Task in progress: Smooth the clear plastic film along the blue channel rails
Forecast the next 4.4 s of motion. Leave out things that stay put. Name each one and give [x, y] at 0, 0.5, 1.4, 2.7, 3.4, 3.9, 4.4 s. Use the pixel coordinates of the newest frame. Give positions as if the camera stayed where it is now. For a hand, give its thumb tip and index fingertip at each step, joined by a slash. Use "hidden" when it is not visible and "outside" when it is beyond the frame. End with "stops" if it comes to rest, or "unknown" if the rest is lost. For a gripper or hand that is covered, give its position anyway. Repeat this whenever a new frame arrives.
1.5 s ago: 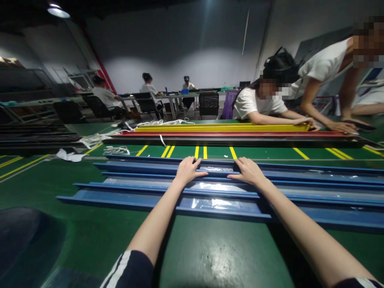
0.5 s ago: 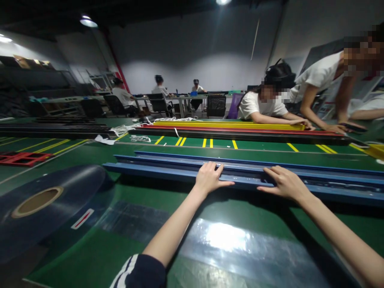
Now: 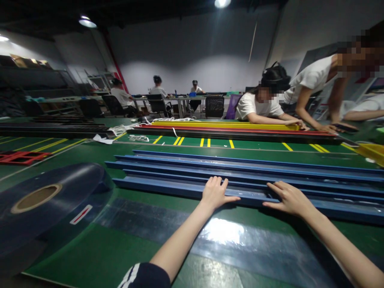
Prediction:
blue channel rail: [247, 198] [239, 196] [217, 186] [202, 187] [215, 189] [186, 182] [165, 177]
left hand: [240, 200]/[227, 181] [230, 200]/[219, 180] [207, 191]/[201, 174] [170, 183]/[170, 170] [238, 185]/[233, 184] [208, 178]/[209, 177] [180, 172]/[182, 171]
right hand: [264, 201]/[265, 185] [254, 202]/[256, 186] [229, 193]/[235, 179] [217, 187]/[222, 178] [269, 191]/[270, 187] [238, 186]/[242, 186] [234, 184]/[236, 180]

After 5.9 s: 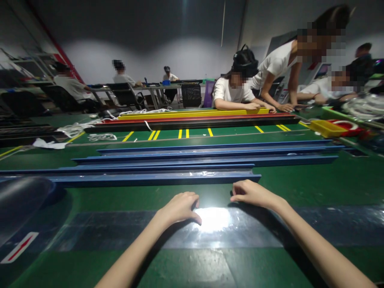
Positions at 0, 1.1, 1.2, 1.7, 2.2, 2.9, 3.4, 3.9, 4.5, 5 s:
clear plastic film strip: [213, 227] [218, 227] [219, 227] [217, 197] [203, 178] [201, 173] [200, 175] [204, 175] [203, 175] [195, 177]
left hand: [202, 223]/[196, 208] [199, 206]/[192, 203] [199, 205]/[193, 203] [195, 185]/[191, 184] [162, 167]/[155, 168] [182, 169]/[182, 166] [207, 184]/[208, 171] [187, 180]/[185, 169] [220, 182]/[222, 172] [218, 182]/[220, 172]
right hand: [231, 198]/[236, 197] [241, 205]/[245, 204] [241, 204]/[245, 204] [242, 181]/[240, 182] [244, 164]/[242, 164] [228, 163]/[227, 163] [223, 164]/[223, 163] [235, 174]/[235, 171] [236, 181]/[233, 169] [236, 184]/[236, 169]

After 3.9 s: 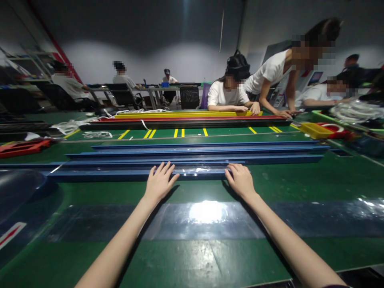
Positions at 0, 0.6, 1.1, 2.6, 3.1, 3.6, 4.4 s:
blue channel rail: [127, 176] [127, 176] [127, 176] [136, 178] [137, 177] [136, 178] [141, 178]
clear plastic film strip: [195, 170] [193, 170] [186, 170] [182, 171] stops
left hand: [179, 176]/[177, 166] [211, 178]/[213, 168] [208, 178]/[212, 168] [209, 178]/[211, 170] [210, 179]/[214, 170] [208, 177]/[211, 168] [207, 177]/[210, 169]
right hand: [226, 170]/[226, 168] [227, 178]/[224, 166] [226, 180]/[228, 166] [239, 173]/[237, 166] [229, 180]/[224, 170] [241, 176]/[236, 173] [241, 176]/[238, 171]

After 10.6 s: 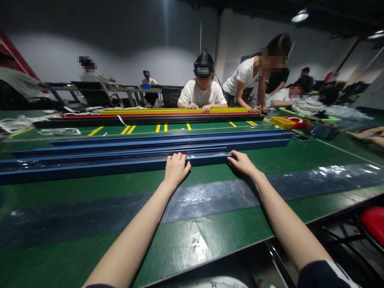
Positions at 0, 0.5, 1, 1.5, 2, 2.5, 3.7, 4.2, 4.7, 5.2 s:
blue channel rail: [116, 169] [115, 169] [117, 169] [118, 168] [121, 169] [123, 168] [125, 169] stops
clear plastic film strip: [163, 159] [163, 159] [161, 159] [153, 159] [150, 160] stops
left hand: [188, 162]/[187, 160] [189, 162]/[187, 159] [189, 162]/[188, 158] [183, 162]/[180, 158] [180, 162]/[175, 161] stops
right hand: [228, 158]/[228, 158] [228, 158]/[228, 159] [220, 159]/[220, 157] [219, 159]/[219, 159] [219, 159]/[220, 159] [218, 160]/[220, 159] [218, 160]/[219, 159] [218, 160]/[220, 159] [218, 160]/[220, 159] [200, 161]/[201, 158]

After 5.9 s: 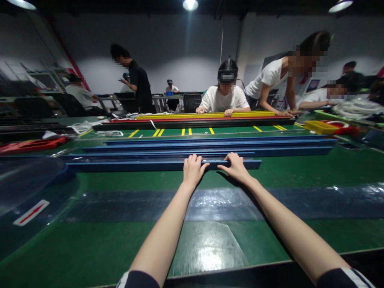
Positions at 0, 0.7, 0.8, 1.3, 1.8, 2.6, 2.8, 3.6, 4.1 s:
blue channel rail: [167, 166] [178, 166] stops
right hand: [218, 165]/[225, 163] [242, 162]/[252, 164] [244, 162]/[254, 165] [244, 163]/[252, 164] [244, 163]/[251, 164] [244, 163]/[251, 164] [244, 163]/[251, 164] [244, 164]/[251, 164] [229, 165]/[232, 164]

